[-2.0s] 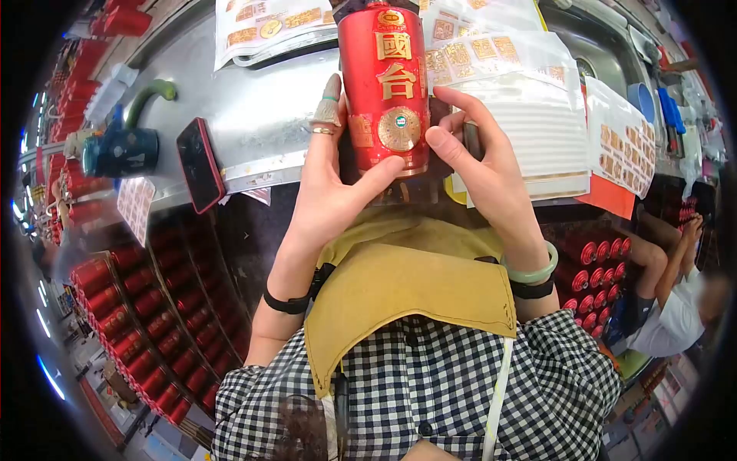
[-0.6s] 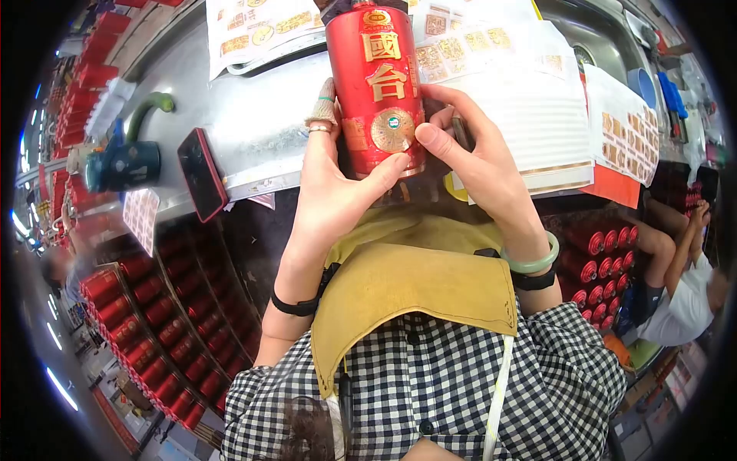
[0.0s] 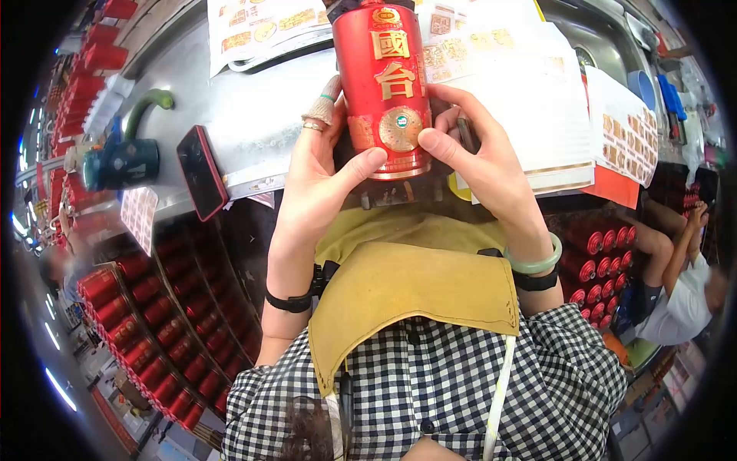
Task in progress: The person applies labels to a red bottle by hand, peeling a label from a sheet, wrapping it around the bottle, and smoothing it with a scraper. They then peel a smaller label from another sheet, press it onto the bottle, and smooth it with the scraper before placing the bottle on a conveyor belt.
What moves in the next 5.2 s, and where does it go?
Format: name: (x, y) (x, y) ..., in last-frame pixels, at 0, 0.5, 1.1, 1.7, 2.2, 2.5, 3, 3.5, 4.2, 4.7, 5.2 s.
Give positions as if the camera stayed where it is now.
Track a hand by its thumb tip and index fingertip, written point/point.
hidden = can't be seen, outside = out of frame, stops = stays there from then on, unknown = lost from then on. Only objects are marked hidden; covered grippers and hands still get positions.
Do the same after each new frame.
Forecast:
dark flat scraper: (466, 134) (474, 131) (478, 132) (467, 154) (464, 157) (455, 149) (454, 172) (450, 167) (454, 166) (459, 162) (479, 157)
left hand: (389, 152)/(344, 82) (370, 167)/(337, 105) (379, 162)/(379, 152) (374, 167)/(365, 148) (365, 170)/(368, 158) (377, 168)/(393, 155) (389, 175)/(385, 161) (382, 175)/(374, 161) (386, 178)/(383, 164) (386, 174)/(393, 157) (407, 171)/(404, 146)
right hand: (419, 142)/(426, 97) (430, 123)/(432, 89) (446, 113)/(429, 97) (426, 169)/(426, 104) (420, 168)/(425, 106) (445, 154)/(450, 114) (445, 160)/(450, 146) (423, 159)/(443, 140) (420, 160)/(443, 140) (424, 155)/(447, 139) (477, 125)/(478, 131)

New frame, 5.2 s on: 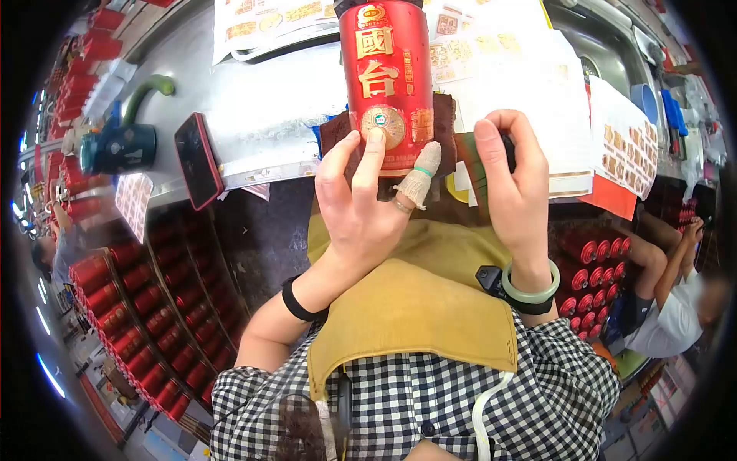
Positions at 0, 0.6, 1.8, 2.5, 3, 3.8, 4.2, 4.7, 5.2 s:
dark flat scraper: (479, 159) (496, 160) (471, 94) (400, 62) (362, 160) (444, 49) (382, 84) (388, 91) (421, 61)
left hand: (405, 169)/(404, 143) (403, 163)/(399, 137) (389, 159)/(378, 116) (420, 169)/(353, 93) (413, 179)/(357, 86) (407, 171)/(335, 81) (414, 167)/(334, 92) (409, 162)/(338, 93) (412, 155)/(332, 86)
right hand: (479, 126)/(480, 133) (503, 121)/(499, 122) (484, 107)/(479, 71) (443, 84)/(426, 65) (396, 156)/(376, 149) (452, 67)/(436, 48) (411, 111)/(394, 97) (407, 95)/(390, 76) (434, 85)/(419, 65)

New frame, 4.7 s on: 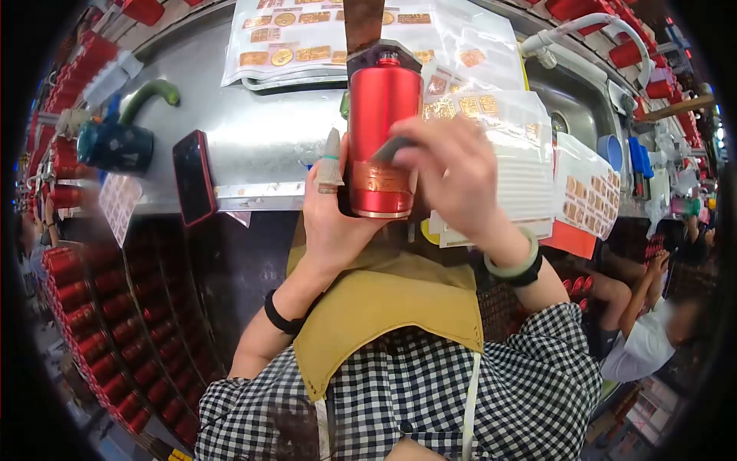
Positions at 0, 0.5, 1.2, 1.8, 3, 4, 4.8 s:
dark flat scraper: (391, 149) (421, 128) (453, 165) (445, 180) (436, 191) (414, 193) (459, 174)
left hand: (395, 206)/(344, 141) (399, 201)/(343, 135) (387, 167)/(348, 112) (374, 153)/(350, 111) (374, 178)/(356, 105) (371, 207)/(341, 133) (379, 204)/(377, 163)
right hand: (405, 153)/(396, 137) (427, 147)/(419, 132) (467, 164)/(464, 141) (458, 176)/(448, 155) (442, 179)/(449, 143) (416, 174)/(418, 153) (467, 159)/(475, 134)

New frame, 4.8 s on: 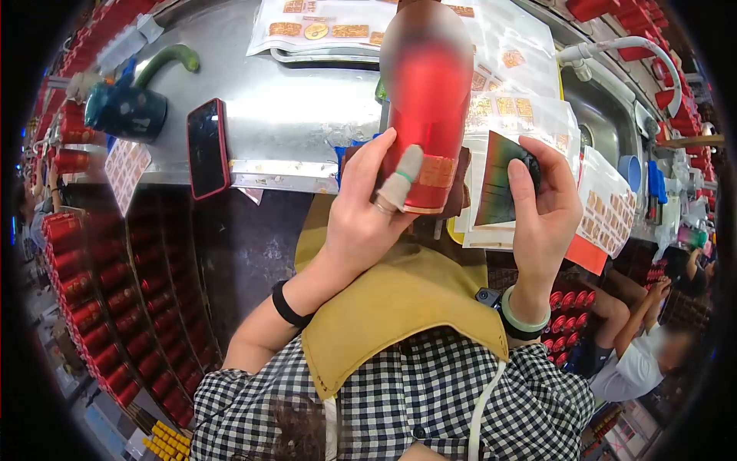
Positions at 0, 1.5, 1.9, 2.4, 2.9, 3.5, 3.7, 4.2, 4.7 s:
dark flat scraper: (502, 179) (432, 152) (489, 140) (501, 146) (435, 178) (474, 92) (471, 96) (464, 105) (420, 207)
left hand: (411, 196)/(419, 155) (410, 201)/(382, 140) (409, 198)/(426, 178) (410, 200)/(435, 180) (414, 196)/(394, 150) (411, 198)/(381, 136) (403, 195)/(375, 136) (425, 199)/(383, 116) (411, 201)/(381, 126)
right hand: (513, 164)/(523, 139) (467, 175)/(455, 155) (502, 148)/(507, 133) (510, 160)/(515, 137) (447, 210)/(439, 198) (480, 120)/(475, 101) (420, 219)/(402, 212) (484, 123)/(479, 112) (445, 218)/(436, 209)

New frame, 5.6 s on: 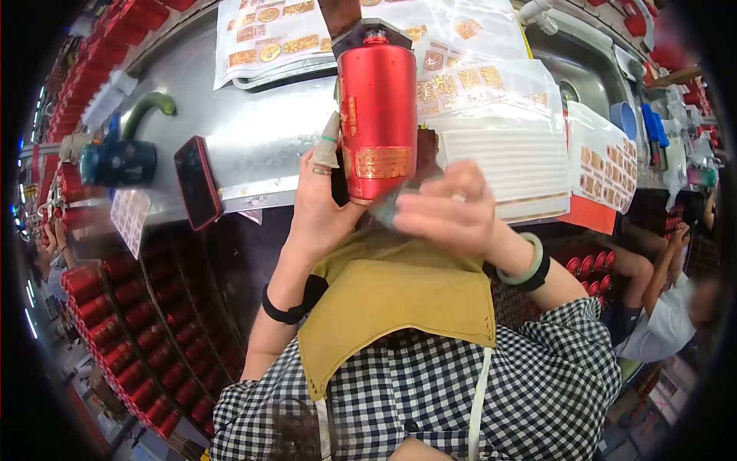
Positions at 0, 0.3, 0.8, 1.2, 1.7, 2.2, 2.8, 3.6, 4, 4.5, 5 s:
dark flat scraper: (394, 205) (394, 187) (400, 190) (375, 234) (382, 233) (411, 208) (443, 195) (474, 182) (463, 116) (404, 32) (371, 97)
left hand: (373, 187)/(339, 119) (374, 191)/(340, 127) (392, 190)/(331, 127) (384, 190)/(334, 128) (378, 194)/(335, 132) (382, 199)/(330, 128) (364, 174)/(336, 117) (361, 196)/(375, 189) (406, 196)/(338, 132) (408, 195)/(338, 122) (398, 193)/(326, 122)
right hand: (417, 213)/(403, 219) (422, 192)/(409, 196) (430, 207)/(415, 192) (410, 244)/(387, 229) (416, 240)/(396, 232) (438, 215)/(428, 207) (444, 200)/(444, 185) (478, 183)/(483, 166) (467, 126)/(465, 108) (423, 43)/(408, 28) (404, 123)/(389, 113)

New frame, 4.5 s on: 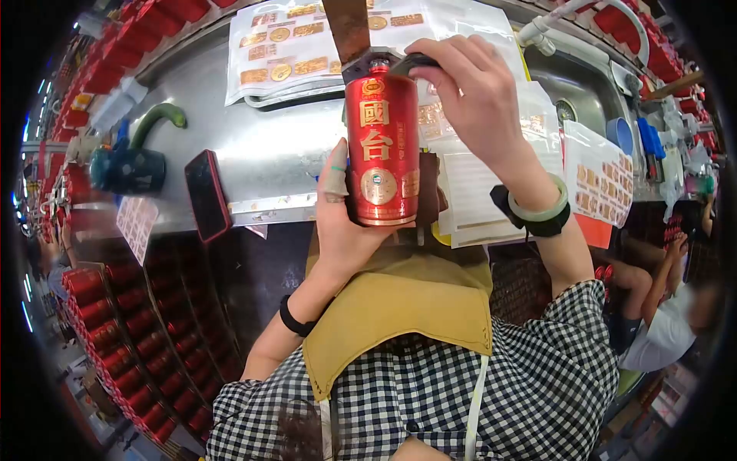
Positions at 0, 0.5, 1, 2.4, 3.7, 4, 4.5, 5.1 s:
dark flat scraper: (411, 63) (380, 124) (381, 183) hidden (490, 143) (490, 143) (442, 128) (437, 114)
small square gold label: hidden hidden hidden (506, 96) (425, 134) (424, 123) (391, 141) (391, 138)
left hand: (412, 215)/(349, 145) (403, 213)/(337, 145) (403, 214)/(346, 149) (404, 209)/(372, 139) (400, 220)/(347, 137) (370, 156)/(344, 109) (360, 132)/(367, 113) (388, 150)/(355, 105)
right hand: (428, 73)/(415, 59) (410, 149)/(396, 140) (408, 185)/(391, 178) (509, 66)/(517, 67) (446, 134)/(447, 126) (443, 129)/(448, 120) (402, 118)/(409, 125) (389, 107)/(413, 101)

